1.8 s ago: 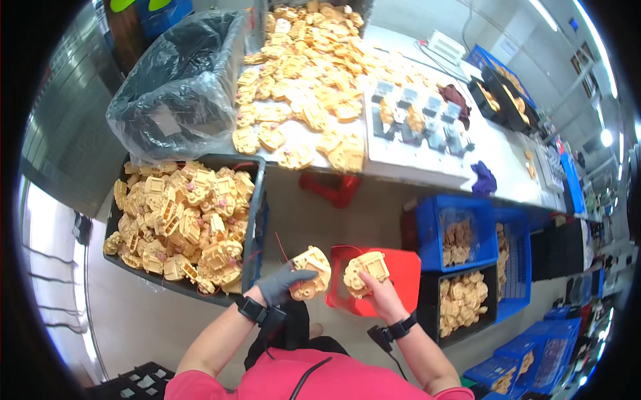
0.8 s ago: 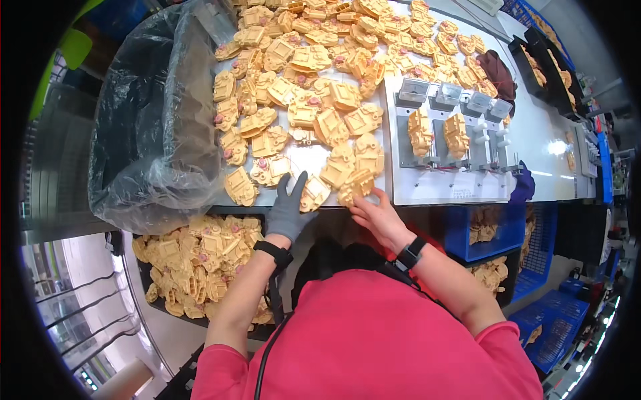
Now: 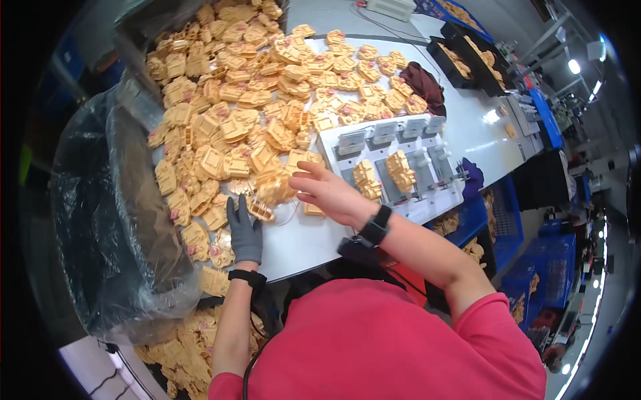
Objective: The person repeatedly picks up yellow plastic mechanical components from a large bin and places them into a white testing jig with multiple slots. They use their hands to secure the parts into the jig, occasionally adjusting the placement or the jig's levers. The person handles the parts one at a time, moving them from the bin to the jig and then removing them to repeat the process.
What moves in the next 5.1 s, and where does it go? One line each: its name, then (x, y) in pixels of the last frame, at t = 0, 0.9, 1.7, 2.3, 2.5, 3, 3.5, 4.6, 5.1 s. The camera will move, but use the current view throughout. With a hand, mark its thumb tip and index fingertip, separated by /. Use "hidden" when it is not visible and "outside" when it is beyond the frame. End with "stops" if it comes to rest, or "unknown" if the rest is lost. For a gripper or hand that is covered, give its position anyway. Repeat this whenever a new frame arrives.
yellow plastic gearbox: (259, 209) (290, 250) (295, 230) (290, 236) (294, 239) (298, 234) (288, 222) hidden hidden
yellow plastic gearbox: (272, 187) (286, 192) (286, 192) (286, 192) (286, 192) (286, 192) (286, 192) hidden hidden
yellow plastic gearbox: (401, 86) (400, 89) (364, 86) hidden hidden hidden hidden hidden hidden
yellow plastic gearbox: (387, 65) (387, 65) (387, 65) (387, 65) (370, 53) (339, 70) hidden hidden hidden
left hand: (256, 221)/(241, 194) (301, 275)/(273, 258) (305, 242)/(277, 232) (301, 247)/(275, 239) (302, 252)/(278, 242) (303, 248)/(282, 235) (290, 239)/(274, 230) (282, 240)/(269, 222) (273, 259)/(254, 244)
right hand: (292, 179)/(298, 166) (406, 112)/(402, 87) (361, 74)/(362, 77) (326, 51)/(325, 49) (357, 52)/(364, 44) (330, 66)/(332, 65) (371, 48)/(359, 51) (391, 273)/(391, 269) (382, 274)/(380, 271)

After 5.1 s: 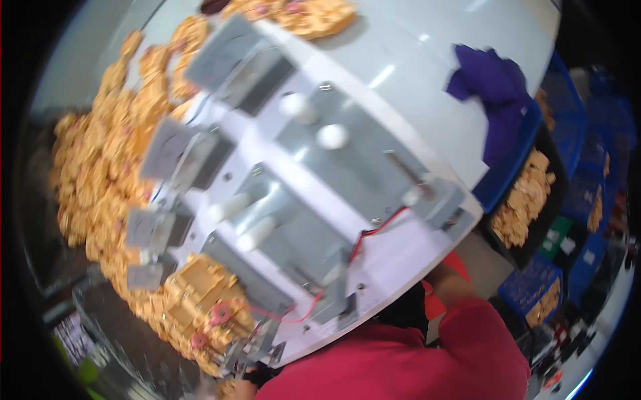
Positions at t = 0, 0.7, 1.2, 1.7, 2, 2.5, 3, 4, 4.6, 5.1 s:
yellow plastic gearbox: (218, 313) (218, 313) (213, 299) (258, 386) (302, 392) outside (135, 249) (217, 253) (273, 254) (255, 250)
left hand: (249, 331)/(226, 327) (242, 321)/(210, 323) (237, 295)/(197, 286) (281, 383)/(231, 365) (335, 376)/(257, 392) outside/(205, 385) (84, 262)/(108, 209) (251, 268)/(183, 199) (293, 275)/(237, 204) (260, 375)/(225, 373)
right hand: (414, 245)/(413, 238) (425, 192)/(423, 189) (405, 267)/(396, 259) (340, 369)/(313, 356) (322, 387)/(284, 354) (360, 358)/(345, 370) (346, 287)/(337, 278) (353, 297)/(355, 294) (351, 279)/(349, 268) (386, 240)/(380, 230)

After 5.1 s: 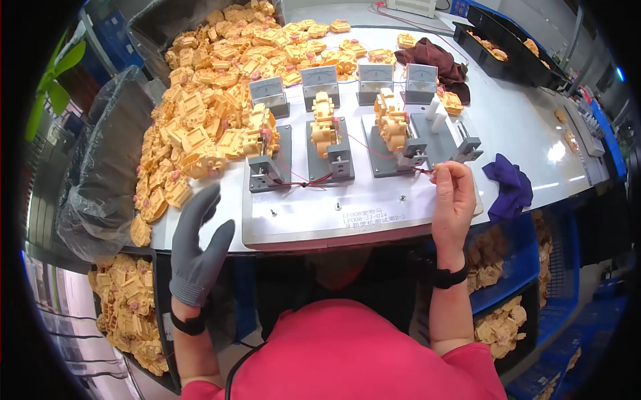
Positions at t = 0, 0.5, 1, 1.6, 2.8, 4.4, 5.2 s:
left hand: (230, 226)/(215, 185) (259, 216)/(254, 191) (277, 223)/(274, 206) (279, 226)/(278, 216) (282, 221)/(277, 213) (282, 227)/(278, 214) (275, 228)/(271, 217)
right hand: (440, 171)/(438, 169) (412, 197)/(407, 190) (358, 215)/(356, 206) (353, 216)/(350, 206) (360, 220)/(356, 208) (356, 219)/(354, 208) (386, 204)/(383, 194)

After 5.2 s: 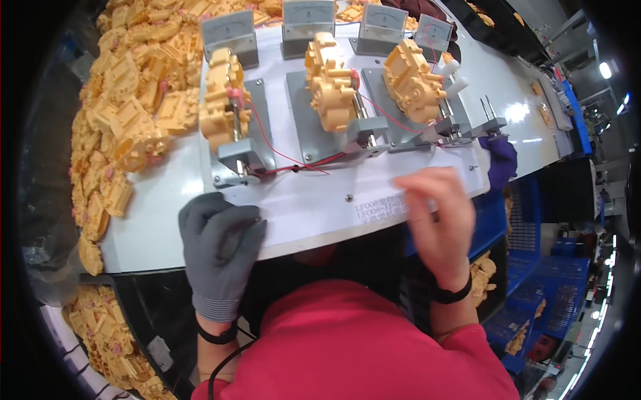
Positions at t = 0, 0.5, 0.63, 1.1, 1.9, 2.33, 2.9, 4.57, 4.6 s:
left hand: (256, 228)/(249, 216) (259, 231)/(249, 215) (258, 231)/(249, 215) (257, 229)/(250, 215) (261, 230)/(253, 214) (237, 241)/(234, 230) (235, 236)/(232, 226) (208, 111)/(207, 77) (225, 93)/(219, 64)
right hand: (407, 190)/(405, 178) (431, 181)/(431, 175) (428, 182)/(428, 176) (430, 179)/(430, 175) (432, 193)/(447, 166) (343, 211)/(356, 200) (336, 216)/(352, 199) (244, 220)/(241, 171) (244, 222)/(240, 181)

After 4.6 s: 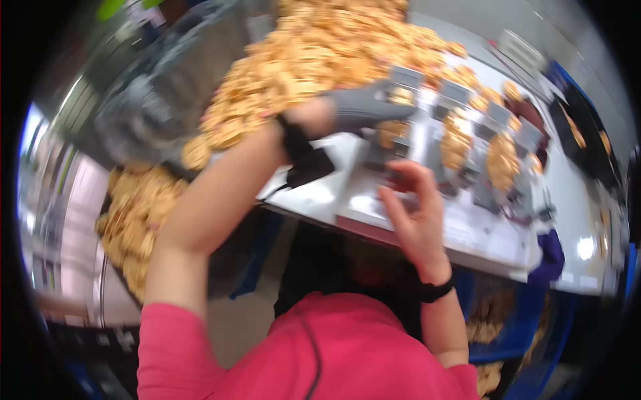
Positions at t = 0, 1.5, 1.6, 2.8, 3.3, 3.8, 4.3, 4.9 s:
left hand: (407, 116)/(399, 99) (303, 102)/(304, 82) (325, 131)/(325, 109) (318, 183)/(326, 171) (324, 182)/(331, 174) (323, 183)/(329, 174) (326, 183)/(332, 173) (326, 181)/(332, 170)
right hand: (378, 192)/(392, 167) (390, 202)/(413, 161) (390, 202)/(415, 160) (438, 228)/(442, 219) stops

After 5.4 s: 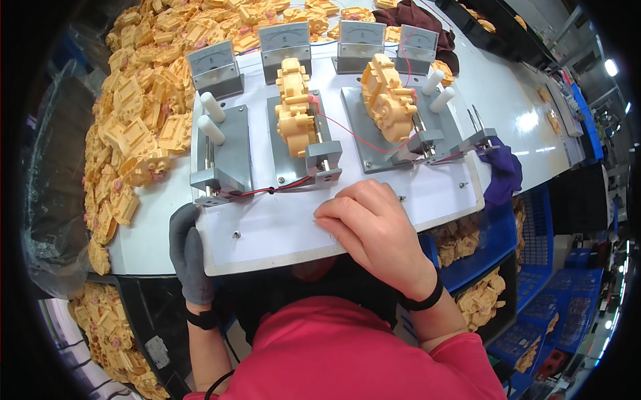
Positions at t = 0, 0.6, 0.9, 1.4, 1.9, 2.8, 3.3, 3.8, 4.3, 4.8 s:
yellow plastic gearbox: (389, 98) (389, 98) (389, 98) (389, 98) (389, 98) (389, 98) (389, 98) (389, 98) (389, 98) (384, 121)
yellow plastic gearbox: (295, 107) (296, 119) (305, 75) (434, 255) hidden hidden hidden hidden hidden hidden
left hand: (191, 230)/(193, 207) (271, 130)/(314, 102) (256, 115)/(294, 73) (278, 319)/(257, 221) (182, 228)/(173, 205) (186, 246)/(187, 225) (179, 242)/(171, 217) (170, 237)/(177, 213) (142, 212)/(124, 165) (377, 115)/(389, 92)
right hand: (326, 223)/(327, 216) (312, 205)/(323, 175) (309, 206)/(329, 164) (436, 268)/(444, 252) (490, 232)/(489, 225) (403, 208)/(402, 198) (391, 209)/(396, 196) (395, 209)/(399, 203) (406, 195)/(428, 161) (401, 177)/(409, 159)

